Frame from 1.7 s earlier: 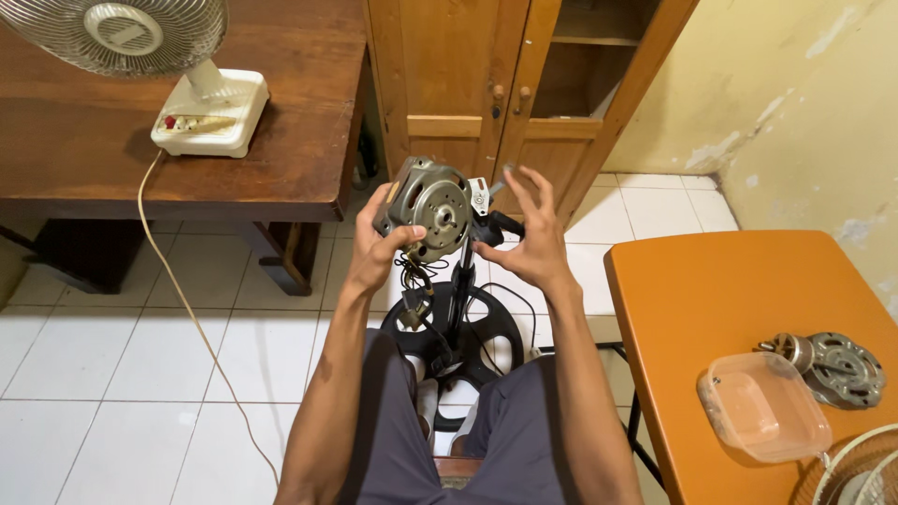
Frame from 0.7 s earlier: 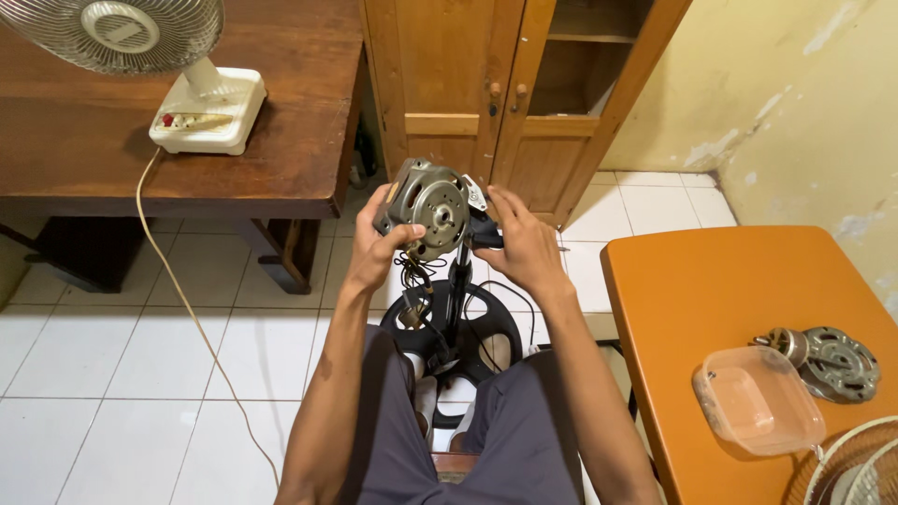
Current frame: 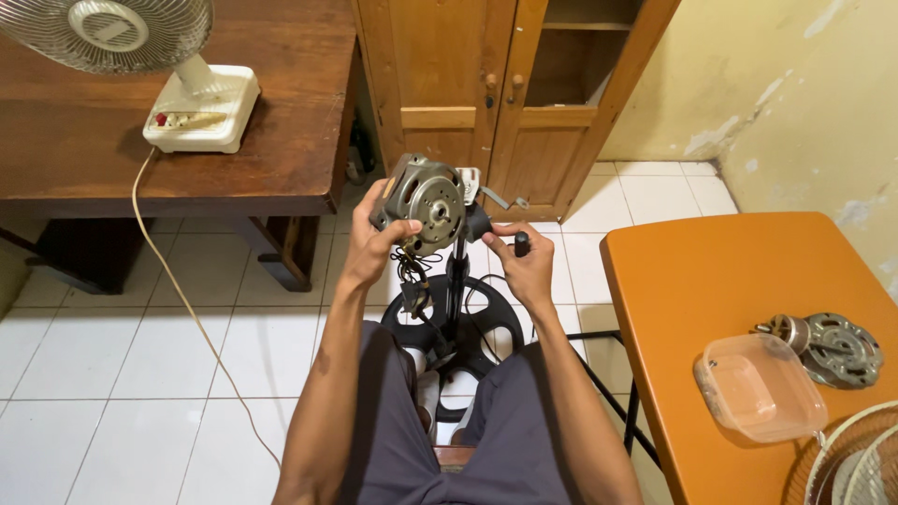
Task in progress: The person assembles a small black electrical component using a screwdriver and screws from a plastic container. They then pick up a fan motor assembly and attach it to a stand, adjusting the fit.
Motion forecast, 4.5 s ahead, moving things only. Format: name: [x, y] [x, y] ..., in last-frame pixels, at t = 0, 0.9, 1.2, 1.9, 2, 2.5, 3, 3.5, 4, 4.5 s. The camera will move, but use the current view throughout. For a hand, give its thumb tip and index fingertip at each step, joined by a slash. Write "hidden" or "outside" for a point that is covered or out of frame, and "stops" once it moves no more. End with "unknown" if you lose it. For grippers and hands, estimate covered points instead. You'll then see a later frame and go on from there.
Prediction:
gray metal fan motor with wires: [424, 205] [407, 207] [409, 210] [408, 208] [403, 206] [400, 212] [396, 211] [399, 213] [400, 216] [384, 219]
black-handled screwdriver: [521, 247] [491, 228] [478, 232] [486, 242] [491, 239] [502, 228] [483, 226] [471, 229] [523, 223] [475, 239]
fan stand's swivel bracket with metal link arm: [469, 184] [456, 179] [460, 188] [456, 190] [453, 189] [459, 193] [458, 190] [471, 198] [453, 179] [446, 179]
left hand: [414, 225]/[412, 188] [392, 228]/[397, 191] [398, 230]/[400, 193] [395, 227]/[400, 189] [389, 227]/[394, 186] [384, 234]/[390, 190] [380, 233]/[386, 190] [385, 234]/[389, 193] [385, 238]/[391, 193] [366, 242]/[373, 200]
right hand: [486, 237]/[491, 231] [450, 246]/[468, 190] [439, 240]/[454, 202] [449, 236]/[465, 203] [456, 225]/[464, 205] [476, 202]/[472, 212] [446, 222]/[455, 202] [450, 208]/[477, 216] [499, 206]/[496, 182] [440, 235]/[433, 211]

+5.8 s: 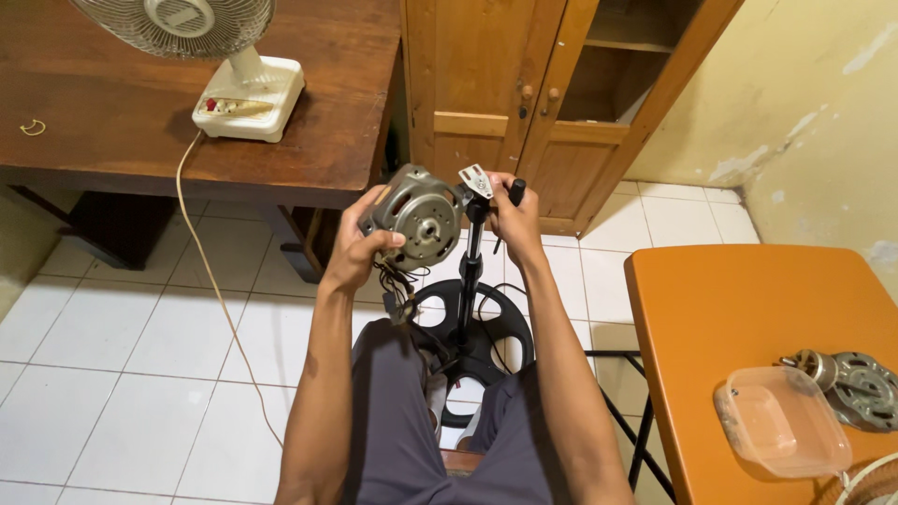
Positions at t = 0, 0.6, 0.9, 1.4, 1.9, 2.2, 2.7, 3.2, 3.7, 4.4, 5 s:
gray metal fan motor with wires: [417, 217] [433, 210] [458, 207] [496, 200] [504, 177] [503, 164] [500, 164] [499, 167] [506, 168] [515, 177] [516, 181]
black-handled screwdriver: [512, 201] [520, 236] [525, 233] [559, 213] [561, 198] [554, 193] [549, 203] [548, 206] [553, 202] [561, 216] [565, 221]
fan stand's swivel bracket with metal link arm: [476, 181] [490, 205] hidden hidden hidden hidden hidden hidden hidden hidden hidden
left hand: [397, 241]/[408, 196] [406, 235]/[424, 187] [425, 219]/[460, 173] [463, 213]/[498, 172] [495, 160]/[481, 143] [506, 204]/[486, 127] [488, 213]/[494, 112] [494, 210]/[490, 121] [500, 214]/[490, 127] [510, 218]/[491, 138] [517, 221]/[502, 147]
right hand: [495, 176]/[479, 178] [504, 208]/[493, 218] [500, 215]/[494, 206] [517, 228]/[516, 188] [535, 178]/[518, 175] [536, 168]/[517, 170] [518, 189]/[519, 155] [514, 192]/[525, 157] [522, 193]/[528, 162] [536, 202]/[532, 177] [544, 202]/[542, 168]

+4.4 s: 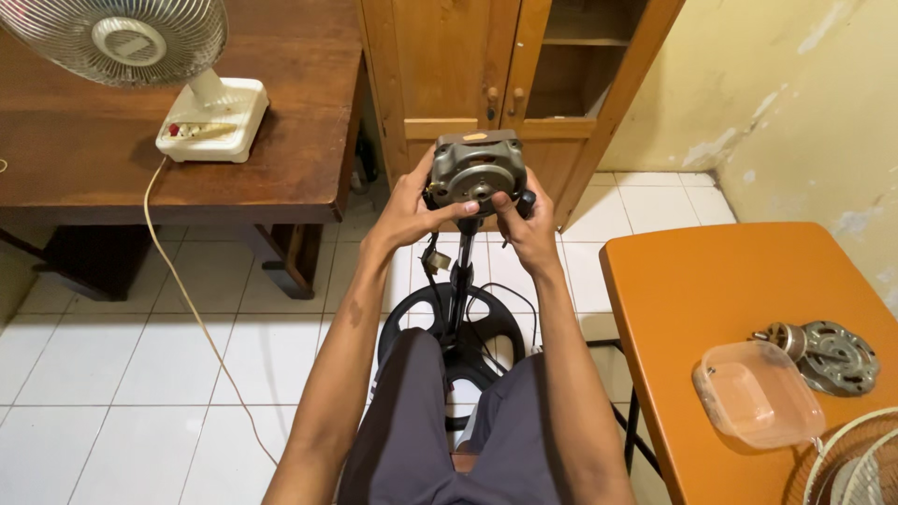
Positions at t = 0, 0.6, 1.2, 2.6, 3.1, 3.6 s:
gray metal fan motor with wires: [477, 173] [477, 175] [613, 236] [745, 324] [744, 332] [731, 319]
black-handled screwdriver: [523, 206] [527, 210] [684, 279] [766, 407] [756, 410] [818, 405]
left hand: [475, 212]/[453, 137] [481, 213]/[461, 144] [619, 276]/[596, 205] [749, 341]/[741, 300] [746, 347]/[741, 310] [732, 335]/[728, 300]
right hand: [498, 194]/[495, 171] [504, 193]/[502, 161] [655, 258]/[651, 223] [768, 407]/[763, 389] [748, 409]/[756, 404] [788, 379]/[781, 377]

